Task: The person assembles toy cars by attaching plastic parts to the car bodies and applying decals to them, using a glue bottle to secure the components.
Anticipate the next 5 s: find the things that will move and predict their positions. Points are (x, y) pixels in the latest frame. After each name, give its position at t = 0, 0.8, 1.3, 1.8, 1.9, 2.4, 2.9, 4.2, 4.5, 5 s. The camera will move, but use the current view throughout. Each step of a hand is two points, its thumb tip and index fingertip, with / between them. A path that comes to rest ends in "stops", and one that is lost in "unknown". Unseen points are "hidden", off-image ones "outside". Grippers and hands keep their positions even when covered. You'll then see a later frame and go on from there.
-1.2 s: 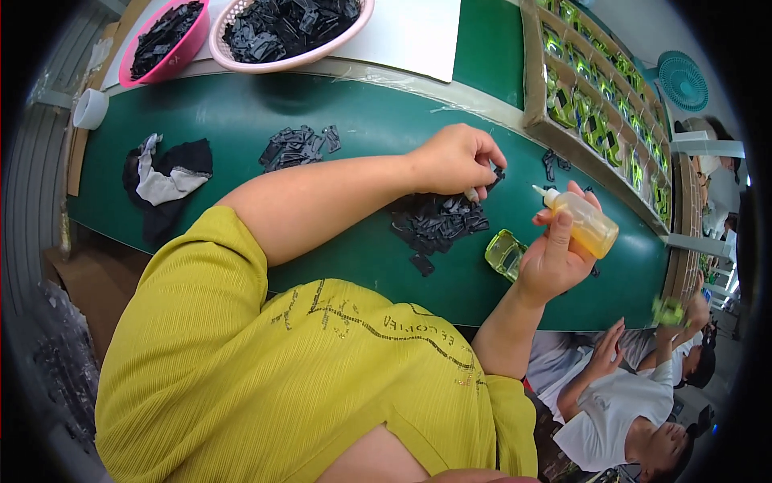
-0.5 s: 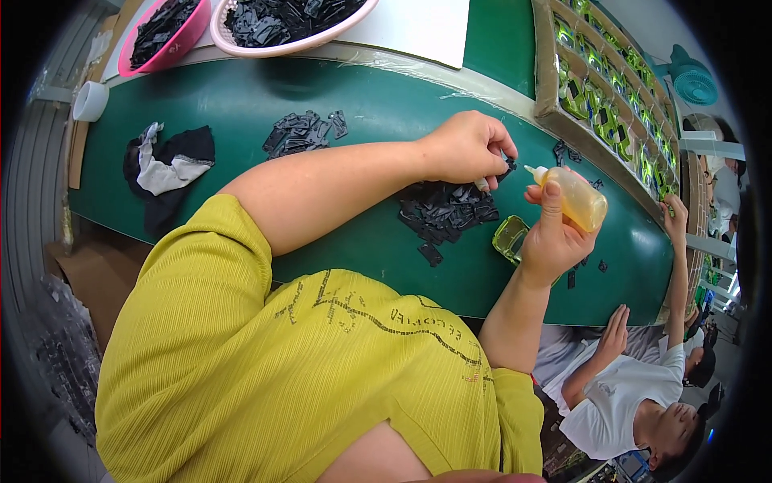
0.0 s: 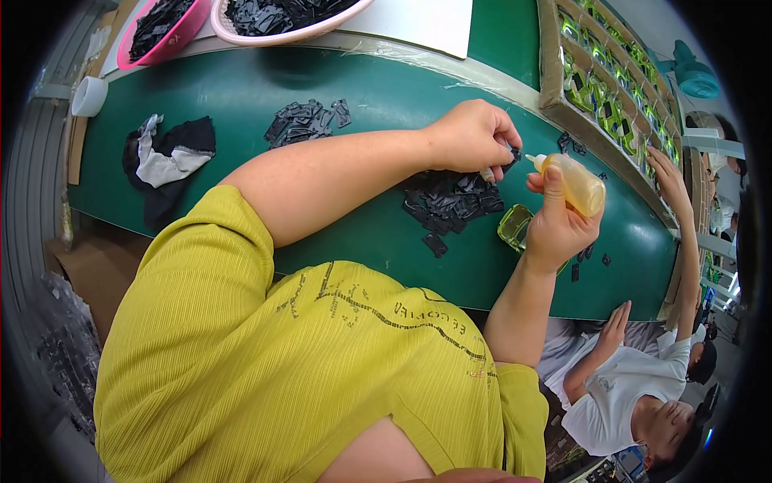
glue bottle with amber liquid: (573, 184) (572, 181) (573, 180) (572, 181) (572, 181) (585, 187) (573, 184) (581, 185) (598, 180) (599, 153)
right hand: (552, 166)/(568, 161) (551, 161)/(566, 158) (551, 160)/(565, 158) (549, 161)/(565, 158) (549, 161)/(564, 159) (571, 165)/(579, 161) (557, 169)/(568, 164) (568, 167)/(576, 163) (610, 182)/(612, 166) (610, 169)/(598, 125)

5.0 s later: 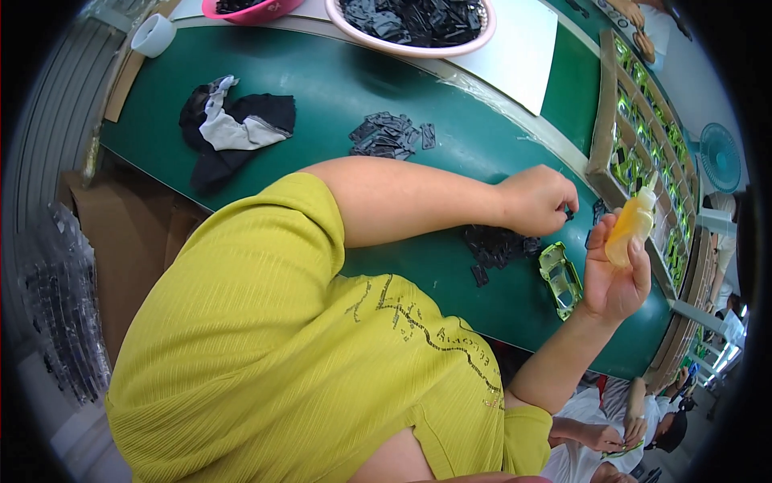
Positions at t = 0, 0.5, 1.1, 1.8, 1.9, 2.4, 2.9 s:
glue bottle with amber liquid: (631, 228) (534, 72) (524, 81) stops
small black plastic part: (568, 214) (571, 208) (575, 202) (553, 285) (551, 284) (545, 281) hidden
left hand: (560, 216)/(567, 208) (562, 201)/(566, 197) (572, 200)/(572, 192) (531, 272)/(564, 262) (529, 271)/(563, 265) stops
right hand: (633, 241)/(631, 202) (530, 75)/(547, 68) (580, 207)/(582, 202) (557, 296)/(561, 292) (551, 298)/(554, 295) (545, 296)/(544, 290) (546, 294)/(545, 288)

